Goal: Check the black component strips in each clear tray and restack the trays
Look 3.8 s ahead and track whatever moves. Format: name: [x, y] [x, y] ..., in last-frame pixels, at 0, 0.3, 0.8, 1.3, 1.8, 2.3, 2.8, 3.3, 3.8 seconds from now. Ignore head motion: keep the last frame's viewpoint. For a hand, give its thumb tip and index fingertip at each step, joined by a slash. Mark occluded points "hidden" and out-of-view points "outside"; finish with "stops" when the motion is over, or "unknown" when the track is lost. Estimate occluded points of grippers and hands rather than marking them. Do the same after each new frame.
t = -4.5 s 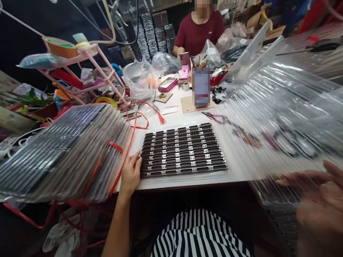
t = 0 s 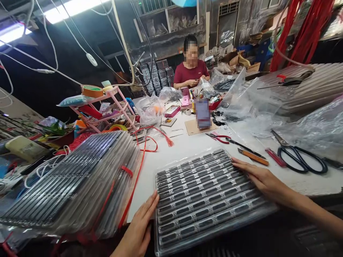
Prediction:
clear ribbed plastic tray: [206, 196] [206, 208] [190, 152] hidden hidden hidden [190, 175] stops
black component strips: [206, 196] [206, 208] [190, 152] [194, 180] [190, 177] [189, 172] stops
clear plastic tray with green sticker: hidden hidden [190, 142] [194, 179] [190, 177] [186, 166] [77, 143] [92, 157] [92, 157]
left hand: [149, 219]/[159, 195] [153, 221]/[156, 203] unknown
right hand: [244, 172]/[230, 164] [271, 206]/[246, 186] [239, 149]/[240, 150] [218, 158]/[228, 165] [229, 182]/[224, 168] [225, 171]/[221, 158] [236, 171]/[231, 163] [227, 176]/[223, 164] [237, 188]/[227, 180]

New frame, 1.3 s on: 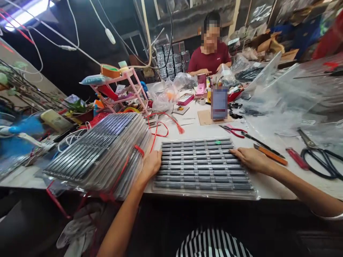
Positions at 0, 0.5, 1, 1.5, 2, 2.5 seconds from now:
black component strips: [201, 166] [198, 163] [198, 159] stops
clear plastic tray with green sticker: [201, 166] [198, 163] [196, 153] [99, 115] [111, 131] [111, 131]
left hand: [162, 150]/[160, 158] [160, 166]/[159, 160] [154, 161]/[152, 152] [116, 149]/[93, 137] [144, 159]/[143, 148] [163, 168]/[159, 155]
right hand: [229, 150]/[238, 158] [238, 173]/[234, 160] [237, 162]/[234, 149] [248, 164]/[243, 156] [237, 167]/[234, 156] [246, 180]/[237, 171]

